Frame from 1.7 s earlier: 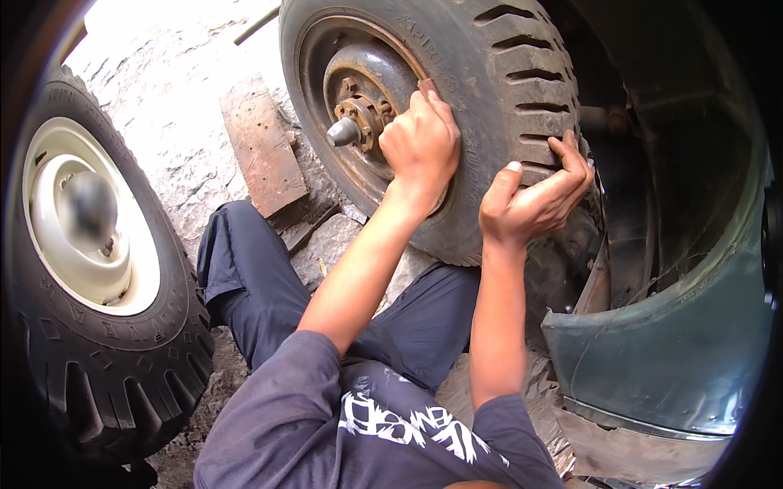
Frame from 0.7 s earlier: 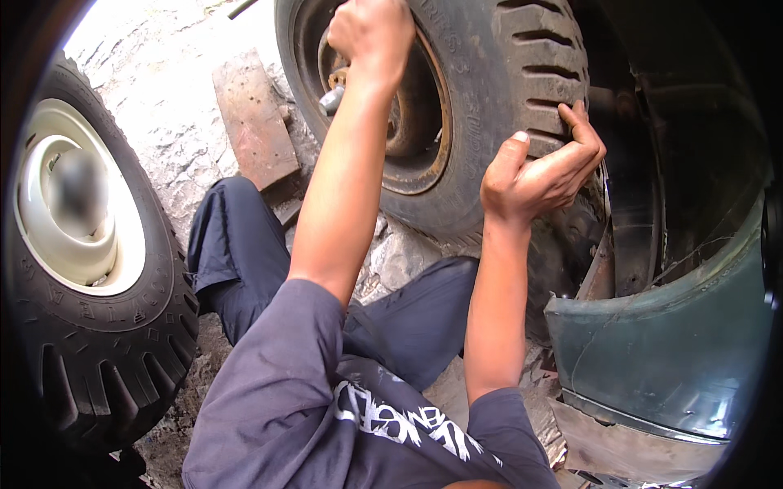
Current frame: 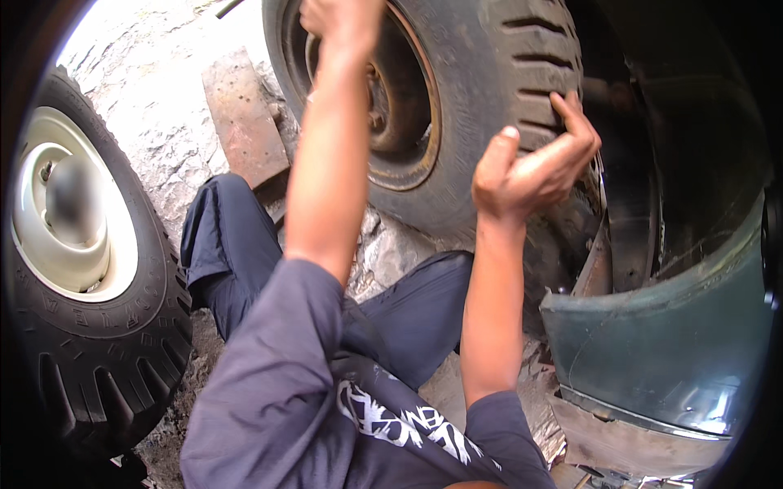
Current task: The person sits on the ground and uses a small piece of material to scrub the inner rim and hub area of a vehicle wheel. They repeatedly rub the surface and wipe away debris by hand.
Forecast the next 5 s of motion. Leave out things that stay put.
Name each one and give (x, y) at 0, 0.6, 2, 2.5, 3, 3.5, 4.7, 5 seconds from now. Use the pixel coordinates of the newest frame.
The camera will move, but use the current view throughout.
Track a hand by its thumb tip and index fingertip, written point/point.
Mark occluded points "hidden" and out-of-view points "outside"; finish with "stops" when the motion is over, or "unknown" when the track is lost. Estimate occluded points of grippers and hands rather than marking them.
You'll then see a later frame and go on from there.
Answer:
small reddish-brown sandpaper piece: hidden (395, 149) (323, 185) (333, 152) (404, 177) (355, 153) hidden hidden
left hand: outside/(363, 8) (399, 150)/(390, 163) (327, 179)/(321, 171) (337, 149)/(328, 137) (394, 176)/(388, 166) (330, 157)/(325, 125) (248, 140)/(265, 132) (255, 139)/(273, 132)
right hand: (513, 133)/(558, 101) (514, 130)/(562, 104) (539, 153)/(578, 130) (331, 179)/(355, 126) (396, 186)/(402, 168) (366, 148)/(375, 142) (351, 74)/(372, 17) (339, 53)/(355, 1)

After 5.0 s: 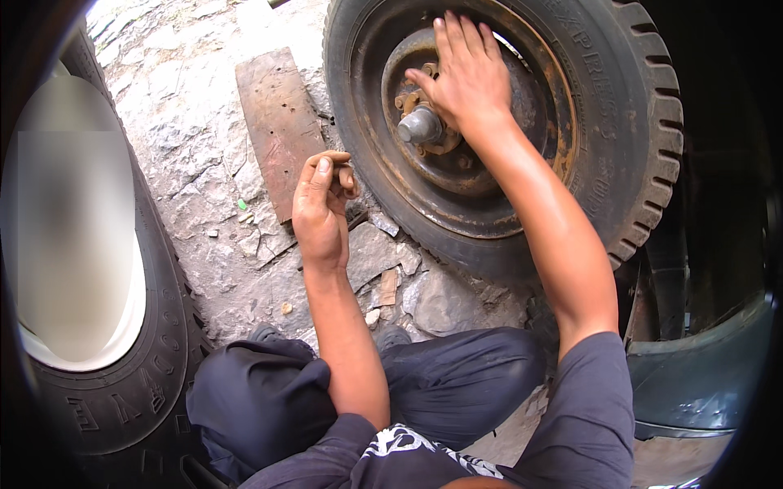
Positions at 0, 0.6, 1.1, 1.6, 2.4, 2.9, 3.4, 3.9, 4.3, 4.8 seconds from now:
small reddish-brown sandpaper piece: hidden hidden hidden hidden hidden hidden hidden hidden (494, 149) (416, 206)
left hand: (320, 162)/(343, 157) (310, 162)/(332, 155) (311, 169)/(330, 162) (320, 170)/(339, 163) (318, 172)/(337, 164) (328, 171)/(346, 164) (327, 169)/(348, 162) (340, 170)/(358, 165) (332, 173)/(349, 167) (419, 194)/(422, 182)
right hand: (418, 75)/(445, 22) (421, 75)/(441, 24) (413, 69)/(439, 15) (424, 76)/(445, 23) (432, 138)/(470, 82) (439, 139)/(486, 83) (438, 156)/(493, 106) (467, 157)/(489, 108) (513, 160)/(513, 124) (419, 213)/(432, 180)

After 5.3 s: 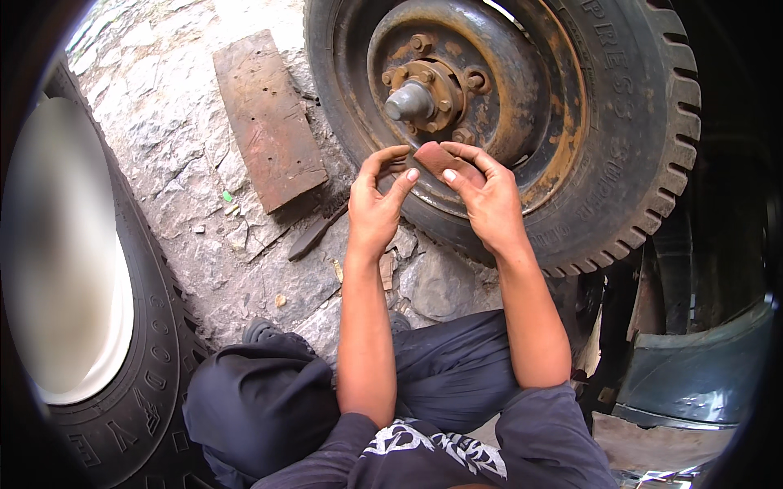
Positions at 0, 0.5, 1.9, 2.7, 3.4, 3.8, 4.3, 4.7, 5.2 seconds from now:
small reddish-brown sandpaper piece: (445, 164) (425, 172) (444, 188) (433, 187) (456, 204) (501, 153) (449, 96) (447, 85) (467, 104)
left hand: (411, 171)/(403, 151) (420, 172)/(409, 141) (423, 175)/(422, 163) (424, 177)/(423, 167) (429, 190)/(421, 161) (384, 157)/(384, 141) (385, 158)/(380, 141) (376, 154)/(370, 140) (380, 157)/(376, 146)
right hand: (437, 176)/(437, 149) (434, 179)/(434, 158) (443, 175)/(442, 161) (441, 185)/(440, 171) (437, 212)/(442, 181) (475, 143)/(481, 131) (441, 89)/(440, 85) (441, 87)/(442, 82) (452, 96)/(456, 89)

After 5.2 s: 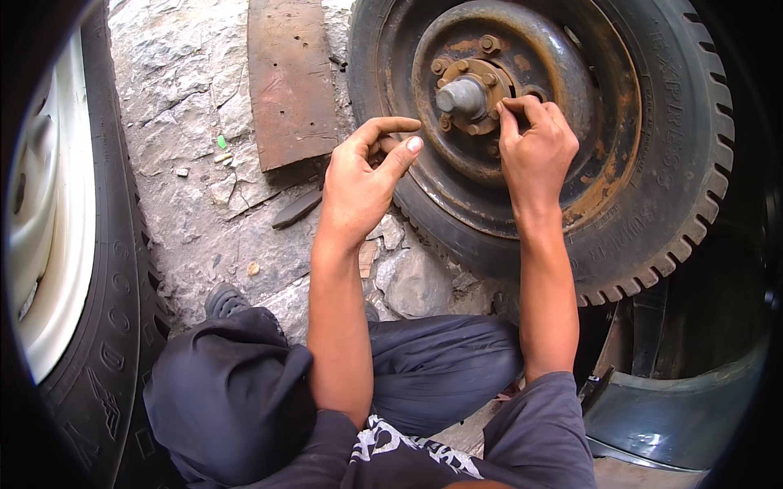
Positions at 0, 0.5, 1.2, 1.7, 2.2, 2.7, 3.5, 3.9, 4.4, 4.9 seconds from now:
small reddish-brown sandpaper piece: (515, 116) (509, 101) (510, 108) (517, 113) (507, 98) (508, 96) (515, 114) (509, 101) (511, 110) (510, 94)
left hand: (419, 142)/(414, 129) (406, 136)/(403, 124) (395, 134)/(393, 127) (389, 135)/(387, 128) (379, 130)/(379, 123) (367, 123)/(377, 119) (360, 128)/(372, 128) (353, 129)/(365, 127) (361, 132)/(374, 132) (347, 129)/(363, 121)
right hand: (503, 104)/(509, 99) (498, 92)/(503, 86) (500, 94)/(506, 94) (503, 102)/(509, 100) (498, 94)/(502, 89) (499, 86)/(505, 83) (501, 99)/(510, 98) (502, 95)/(506, 89) (501, 99)/(506, 98) (498, 84)/(506, 83)

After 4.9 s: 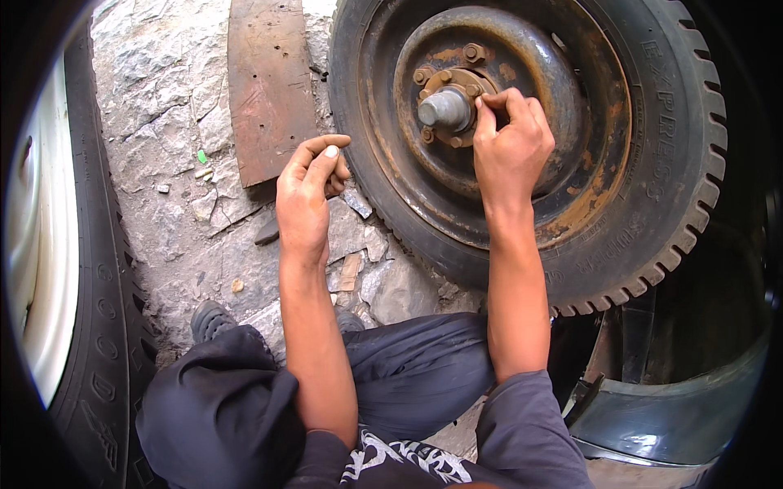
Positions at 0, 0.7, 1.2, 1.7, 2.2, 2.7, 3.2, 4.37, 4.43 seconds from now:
small reddish-brown sandpaper piece: (497, 112) (500, 130) (496, 119) (499, 115) (500, 124) (497, 123) (498, 205) (406, 84) (411, 87)
left hand: (331, 150)/(347, 141) (335, 155)/(354, 135) (324, 157)/(344, 136) (324, 150)/(347, 138) (347, 160)/(356, 150) (357, 170)/(357, 158) (435, 192)/(444, 198) (404, 76)/(402, 69) (409, 81)/(408, 75)
right hand: (484, 102)/(492, 101) (490, 122)/(494, 118) (484, 109)/(491, 108) (488, 106)/(493, 104) (489, 112)/(496, 113) (488, 115)/(496, 111) (470, 184)/(491, 179) (499, 284)/(529, 239) (498, 288)/(526, 243)

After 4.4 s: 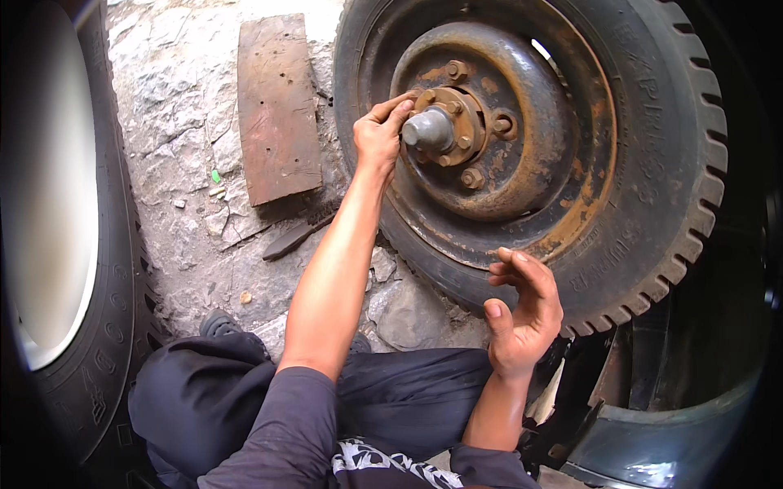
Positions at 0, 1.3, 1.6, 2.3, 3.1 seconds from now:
small reddish-brown sandpaper piece: (409, 103) (425, 95) (426, 96) (424, 89) (406, 91)
left hand: (405, 98)/(405, 91) (425, 99)/(424, 88) (428, 101)/(426, 89) (425, 87)/(423, 81) (417, 89)/(408, 82)
right hand: (481, 302)/(514, 255) (477, 280)/(488, 269) (475, 280)/(487, 268) (470, 277)/(480, 267) (476, 267)/(481, 261)

